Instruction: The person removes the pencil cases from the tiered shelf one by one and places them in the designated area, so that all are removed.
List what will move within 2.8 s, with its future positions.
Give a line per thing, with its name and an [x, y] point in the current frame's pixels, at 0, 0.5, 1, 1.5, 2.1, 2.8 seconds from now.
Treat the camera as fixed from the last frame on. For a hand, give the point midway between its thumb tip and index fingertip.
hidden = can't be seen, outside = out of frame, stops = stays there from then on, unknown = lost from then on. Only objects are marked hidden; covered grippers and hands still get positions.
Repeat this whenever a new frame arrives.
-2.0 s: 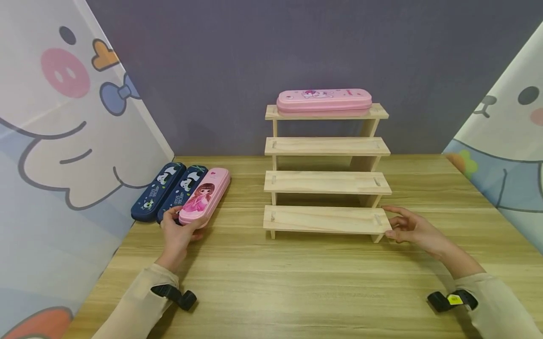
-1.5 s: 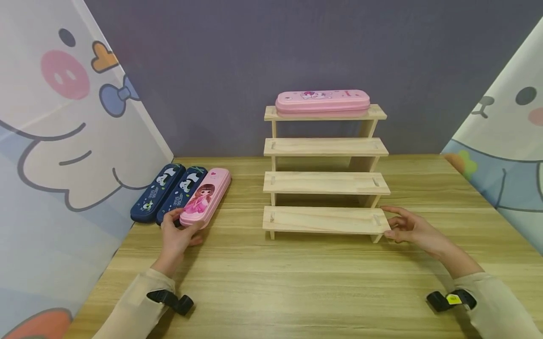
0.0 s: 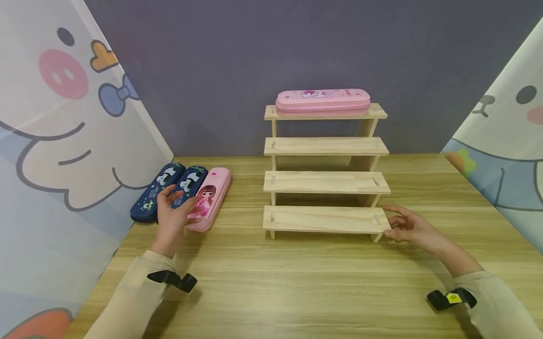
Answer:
left hand: [180, 193] [205, 170] [227, 145] [246, 129] [263, 109] [283, 94]

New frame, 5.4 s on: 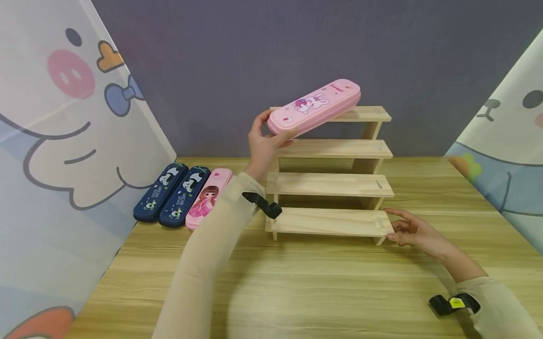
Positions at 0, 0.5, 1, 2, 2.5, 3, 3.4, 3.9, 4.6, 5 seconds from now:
pink pencil case with bunny picture: [315, 106] [300, 107] [277, 109] [236, 119] [223, 132] [221, 148] [225, 163] [229, 177] [231, 188] [235, 190]
left hand: [286, 118] [270, 121] [249, 125] [208, 136] [195, 148] [196, 163] [199, 175] [209, 188] [214, 201] [216, 209]

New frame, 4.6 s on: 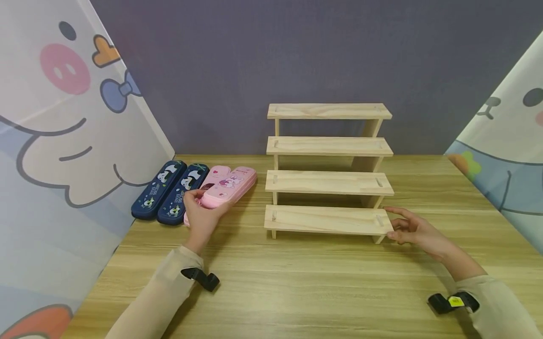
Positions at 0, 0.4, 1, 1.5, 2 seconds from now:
pink pencil case with bunny picture: [230, 186] [234, 188] [236, 190] [237, 192] [237, 196]
left hand: [212, 199] [214, 207] [219, 209] [221, 213] [219, 219]

